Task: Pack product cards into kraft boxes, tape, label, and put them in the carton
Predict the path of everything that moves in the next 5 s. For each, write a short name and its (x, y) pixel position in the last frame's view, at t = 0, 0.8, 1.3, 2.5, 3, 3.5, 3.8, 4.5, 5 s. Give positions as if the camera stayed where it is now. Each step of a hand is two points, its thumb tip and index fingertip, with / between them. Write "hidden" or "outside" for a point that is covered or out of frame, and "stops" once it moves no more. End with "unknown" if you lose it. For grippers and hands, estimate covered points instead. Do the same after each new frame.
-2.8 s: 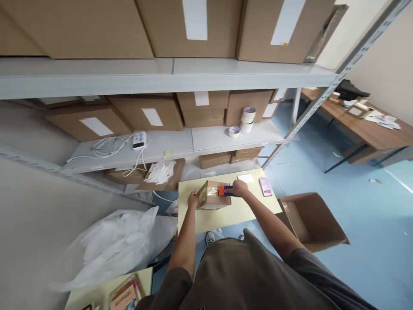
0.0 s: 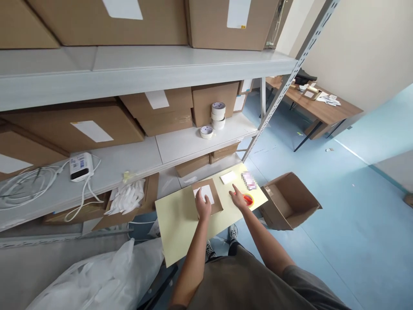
strip of white labels: (228, 177) (227, 176) (227, 176) (236, 177) (236, 177) (234, 176) (237, 173) (234, 173) (228, 178)
single white label: hidden hidden hidden (245, 179) (247, 180) (245, 176) (252, 172) (249, 174) (221, 178)
left hand: (204, 196)/(199, 187) (224, 178)/(218, 174) (223, 178)/(223, 176) (239, 179)/(236, 178) (241, 179)/(238, 179) (240, 173)/(236, 175) (242, 170)/(239, 172) (239, 167)/(237, 170) (226, 183)/(221, 186)
right hand: (229, 191)/(231, 185) (231, 186)/(227, 179) (236, 179)/(234, 174) (252, 172)/(255, 176) (252, 172)/(252, 175) (251, 168)/(251, 172) (258, 166)/(257, 170) (252, 166)/(251, 169) (233, 173)/(230, 173)

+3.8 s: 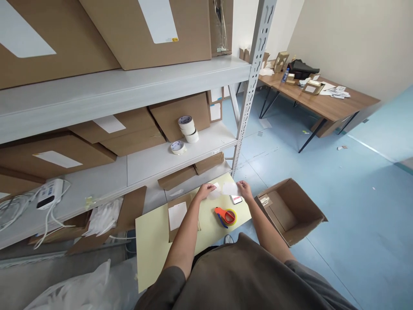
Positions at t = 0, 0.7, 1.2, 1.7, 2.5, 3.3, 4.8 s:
strip of white labels: (219, 188) (216, 187) (209, 194) stops
single white label: (230, 189) (222, 194) (188, 201) (191, 199) (199, 210) (195, 219) outside
left hand: (218, 187)/(216, 189) (212, 185)/(214, 187) (190, 207)/(190, 209) (192, 206)/(192, 206) (200, 211)/(195, 207) (195, 222)/(198, 223) outside/(59, 309)
right hand: (236, 182)/(237, 185) (224, 184)/(226, 187) (200, 195)/(201, 194) (205, 207)/(206, 210) (204, 212)/(206, 214) (195, 221)/(199, 222) (96, 227)/(105, 221)

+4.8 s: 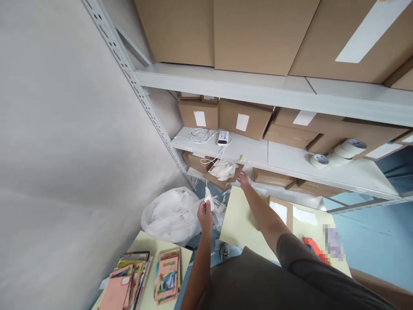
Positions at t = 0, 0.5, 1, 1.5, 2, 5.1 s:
small kraft box: (279, 214) (279, 214) (279, 214) (279, 214) (279, 214) outside
single white label: (208, 198) (243, 206) (281, 216) (286, 222) (284, 222) hidden
left hand: (208, 201)/(210, 203) (247, 203)/(247, 201) (277, 219)/(272, 215) (281, 228)/(280, 225) (279, 229)/(278, 227) outside
right hand: (236, 171)/(237, 171) (252, 199)/(248, 204) (286, 222)/(283, 223) (292, 234)/(293, 229) (286, 233)/(289, 230) outside

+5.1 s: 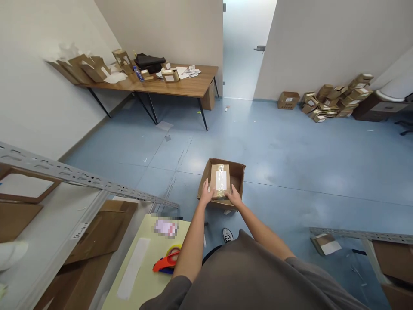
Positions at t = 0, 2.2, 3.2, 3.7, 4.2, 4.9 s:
small kraft box: (220, 180) (231, 197) (231, 197) (231, 197) (231, 197) hidden
orange and blue tape dispenser: (168, 260) (177, 260) (130, 308) outside outside outside
left hand: (216, 188)/(207, 179) outside/(163, 308) outside outside unknown
right hand: (226, 193)/(230, 183) (179, 276)/(174, 264) outside outside outside outside

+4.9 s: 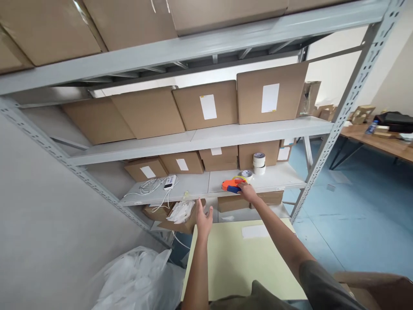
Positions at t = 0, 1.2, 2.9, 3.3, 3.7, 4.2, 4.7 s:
pink illustrated product card: hidden outside outside outside outside (229, 262) (214, 235)
left hand: (210, 206)/(198, 197) (171, 290)/(167, 278) outside outside outside (221, 261)/(217, 249) (215, 236)/(219, 229)
right hand: (238, 192)/(234, 187) (200, 255)/(194, 245) unknown

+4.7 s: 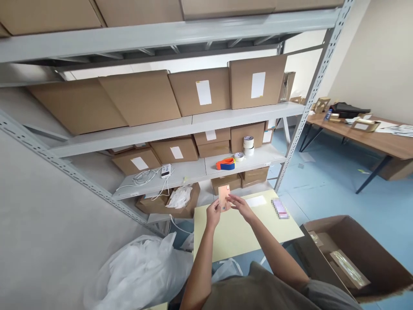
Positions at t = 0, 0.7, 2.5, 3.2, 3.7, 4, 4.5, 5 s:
orange and blue tape dispenser: (226, 164) (226, 164) (226, 164) (226, 164) (226, 164) (226, 164) (225, 167) (229, 184)
pink illustrated product card: (224, 198) (216, 188) (213, 221) (201, 219) stops
left hand: (222, 203)/(223, 198) (215, 197)/(217, 191) (211, 228)/(209, 224) (202, 221)/(200, 216) (224, 192)/(222, 185) (224, 185)/(222, 178) (203, 201)/(201, 195) unknown
right hand: (230, 200)/(227, 196) (216, 199)/(216, 192) (213, 220)/(213, 220) (219, 213)/(219, 209) (241, 188)/(239, 181) (235, 172)/(232, 164) (227, 172)/(225, 168) (231, 193)/(229, 185)

